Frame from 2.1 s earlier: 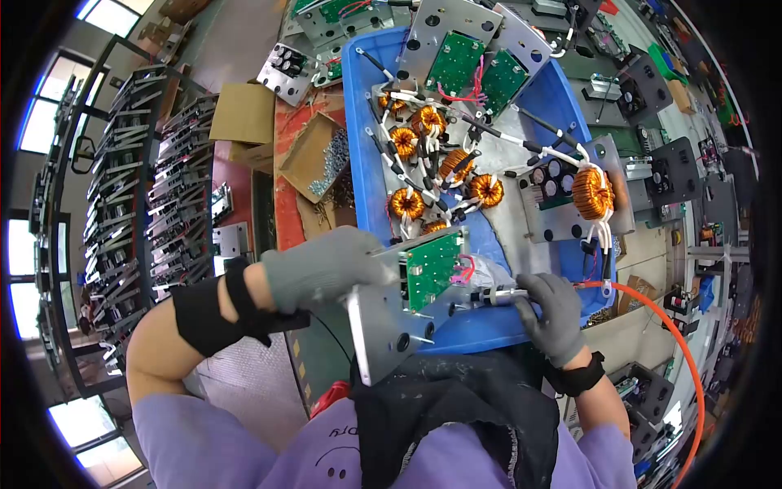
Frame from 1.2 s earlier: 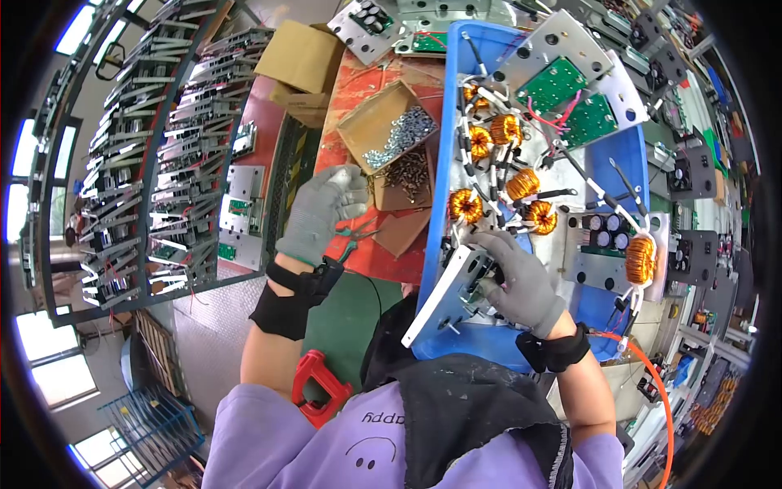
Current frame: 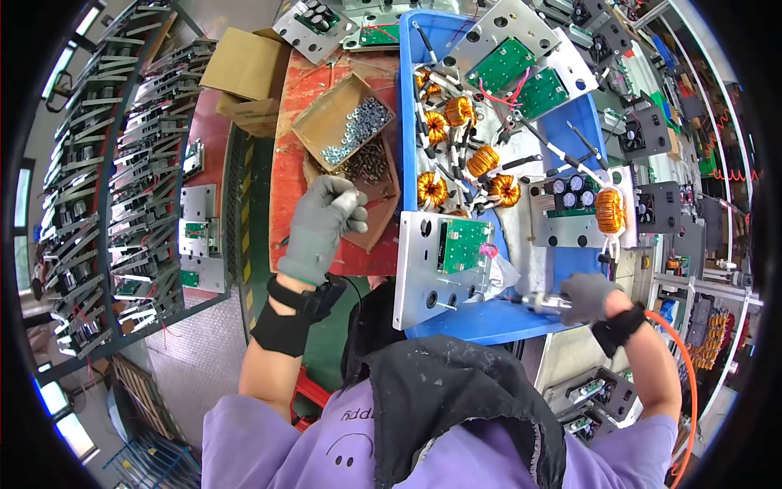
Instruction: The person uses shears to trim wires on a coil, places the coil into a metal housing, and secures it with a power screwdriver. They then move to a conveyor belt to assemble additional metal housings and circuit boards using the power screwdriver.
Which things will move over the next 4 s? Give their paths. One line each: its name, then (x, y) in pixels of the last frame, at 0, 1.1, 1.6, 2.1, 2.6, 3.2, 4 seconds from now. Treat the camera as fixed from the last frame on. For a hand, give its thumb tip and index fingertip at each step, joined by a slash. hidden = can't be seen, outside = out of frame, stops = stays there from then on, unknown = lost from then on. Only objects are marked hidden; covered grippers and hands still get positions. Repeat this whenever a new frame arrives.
metal plate with green circuit board: (445, 264) (445, 264) (445, 264) (445, 264) (445, 264) (446, 273) (528, 277)
silver pneumatic screwdriver: (552, 303) (540, 266) (722, 346) (661, 315) (586, 279) (528, 322) (603, 316)
metal plate assembly with capacitors and coil: (584, 209) (520, 201) (520, 198) (578, 227) (579, 212) stops
small brass screw: hidden hidden hidden hidden (552, 197) (454, 272) (645, 241)
left hand: (346, 190)/(354, 187) (484, 218)/(495, 220) (593, 199)/(590, 176) (673, 208)/(662, 223) (566, 161)/(558, 180) (439, 314)/(421, 291) (541, 341)/(536, 314)
right hand: (567, 322)/(567, 299) (523, 314)/(538, 275) (712, 365)/(715, 318) (650, 339)/(646, 304) (572, 326)/(580, 280) (531, 359)/(536, 320) (573, 347)/(578, 290)

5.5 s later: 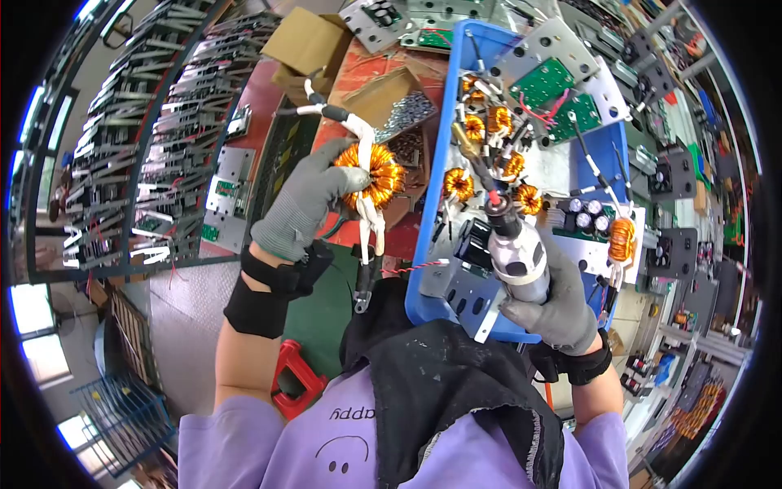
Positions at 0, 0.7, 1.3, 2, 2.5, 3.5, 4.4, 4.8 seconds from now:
silver pneumatic screwdriver: (518, 254) (546, 302) (528, 292) (538, 280) (539, 275) (536, 280) stops
copper coil with white leads: (369, 175) (389, 228) (413, 221) (426, 219) (430, 223) (428, 247) (427, 253) (427, 253)
small brass screw: (461, 133) (502, 241) (482, 252) hidden hidden hidden hidden hidden
left hand: (361, 175)/(367, 147) (366, 197)/(393, 201) (412, 200)/(413, 189) (419, 193)/(412, 188) (420, 194)/(414, 192) (417, 219)/(415, 212) (384, 130)/(389, 128) (386, 133)/(391, 129)
right hand: (497, 309)/(503, 253) (537, 337)/(546, 304) (527, 319)/(541, 287) (538, 297)/(549, 264) (539, 289)/(549, 257) (548, 296)/(550, 258) (544, 293)/(550, 259) (543, 293)/(549, 259)

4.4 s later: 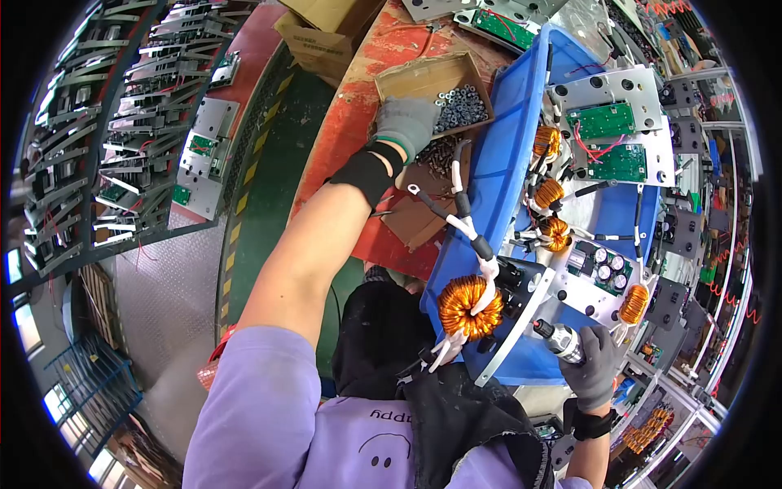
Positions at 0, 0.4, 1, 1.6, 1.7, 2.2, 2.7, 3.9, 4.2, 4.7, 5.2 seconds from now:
left hand: (421, 124)/(427, 122) (424, 129)/(430, 125) (420, 126)/(429, 120) (419, 121)/(430, 115) (420, 118)/(433, 113) (431, 117)/(439, 108) (419, 106)/(429, 105) (485, 291)/(488, 279) (479, 286)/(487, 273) (479, 288)/(488, 274) (484, 282)/(495, 273)

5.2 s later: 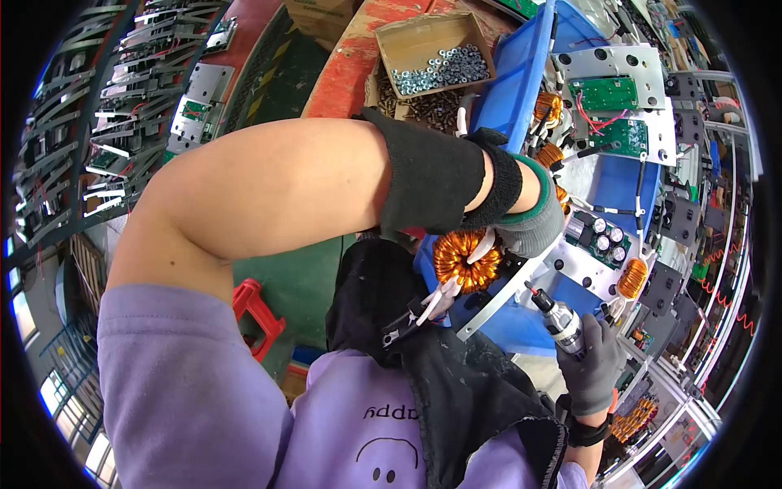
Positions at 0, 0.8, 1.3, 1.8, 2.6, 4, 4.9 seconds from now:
silver pneumatic screwdriver: (561, 323) (555, 324) (559, 324) (561, 323) (559, 323) (536, 321) (522, 354)
copper coil with white leads: (467, 258) (467, 258) (467, 258) (467, 258) (467, 258) (467, 258) (468, 241)
small brass screw: hidden hidden hidden hidden hidden (502, 271) (491, 308)
left hand: (484, 236)/(494, 229) (490, 225)/(502, 218) (485, 224)/(496, 219) (508, 226)/(510, 218) (440, 152)/(439, 145) (529, 260)/(508, 171) (470, 293)/(471, 229)
right hand: (564, 344)/(586, 316) (552, 344)/(574, 318) (559, 341)/(584, 315) (562, 335)/(592, 309) (561, 337)/(594, 306) (527, 357)/(559, 299) (519, 379)/(540, 346)

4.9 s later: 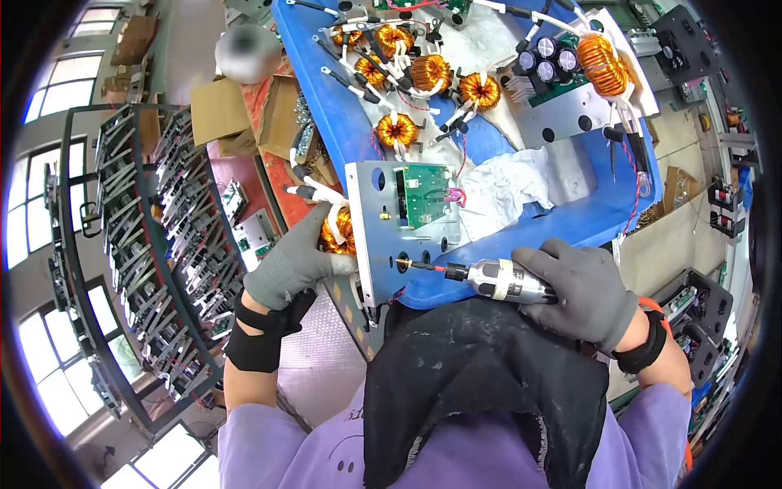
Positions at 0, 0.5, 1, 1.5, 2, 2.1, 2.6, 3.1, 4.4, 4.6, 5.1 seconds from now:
metal plate with green circuit board: (401, 226) (387, 228) (372, 229) stops
silver pneumatic screwdriver: (507, 281) (491, 267) (505, 268) (506, 273) (505, 276) (505, 275) (506, 271) (506, 269) (515, 258) (511, 257) (497, 254)
green-handled pliers: hidden hidden (336, 220) (289, 165) (294, 148) (294, 148) (263, 188) (352, 318) (345, 315) (350, 315) (349, 307)
left hand: (359, 267)/(352, 215) (356, 261)/(350, 209) (338, 240)/(324, 235) (286, 196)/(285, 184) (281, 175)/(278, 165) (281, 174)/(277, 166) (255, 237)/(254, 219) (333, 360)/(354, 340) (325, 363)/(336, 345) (327, 361)/(337, 347) (317, 358)/(330, 346)
right hand: (535, 310)/(522, 258) (536, 283)/(505, 240) (527, 288)/(504, 240) (528, 290)/(503, 246) (522, 291)/(506, 245) (522, 290)/(506, 245) (530, 287)/(502, 243) (522, 277)/(495, 237) (537, 267)/(506, 225) (535, 262)/(501, 222) (530, 263)/(494, 219)

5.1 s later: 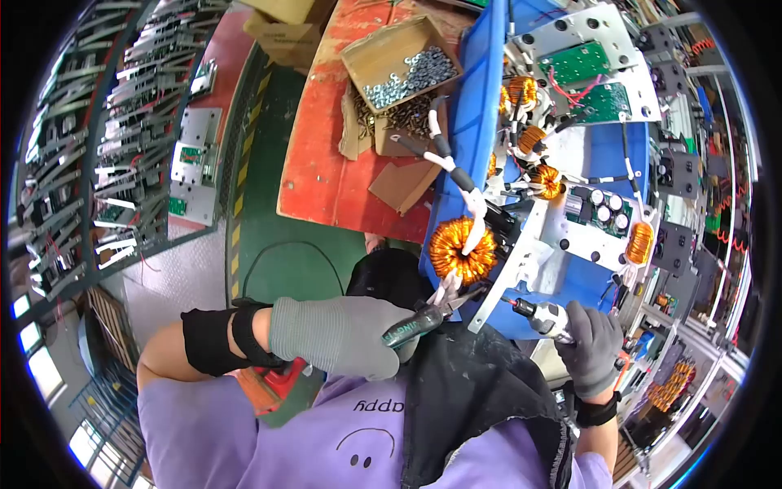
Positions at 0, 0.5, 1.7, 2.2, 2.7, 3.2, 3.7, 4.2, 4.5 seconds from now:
metal plate with green circuit board: (506, 259) (506, 259) (652, 161) (626, 156) (622, 139) (608, 226) (608, 226) hidden hidden
silver pneumatic screwdriver: (550, 320) (560, 334) (587, 360) (594, 331) (539, 275) hidden hidden hidden hidden
copper coil with white leads: (462, 251) (462, 251) (662, 142) (650, 128) (641, 100) (636, 239) (636, 239) hidden hidden
green-handled pliers: (425, 319) (347, 161) hidden hidden (397, 211) hidden hidden hidden hidden
left hand: (376, 372)/(388, 359) (344, 192)/(338, 176) (666, 136)/(656, 129) (669, 147)/(637, 136) (632, 128)/(628, 132) (644, 173)/(631, 154) (553, 411)/(556, 400) (537, 374)/(560, 358) (528, 377)/(540, 358)
right hand: (562, 335)/(574, 302) (563, 350)/(586, 321) (577, 374)/(603, 355) (593, 348)/(609, 326) (509, 283)/(506, 277) (530, 394)/(546, 382) (477, 452)/(483, 448) (489, 440)/(500, 437) (487, 442)/(497, 441)

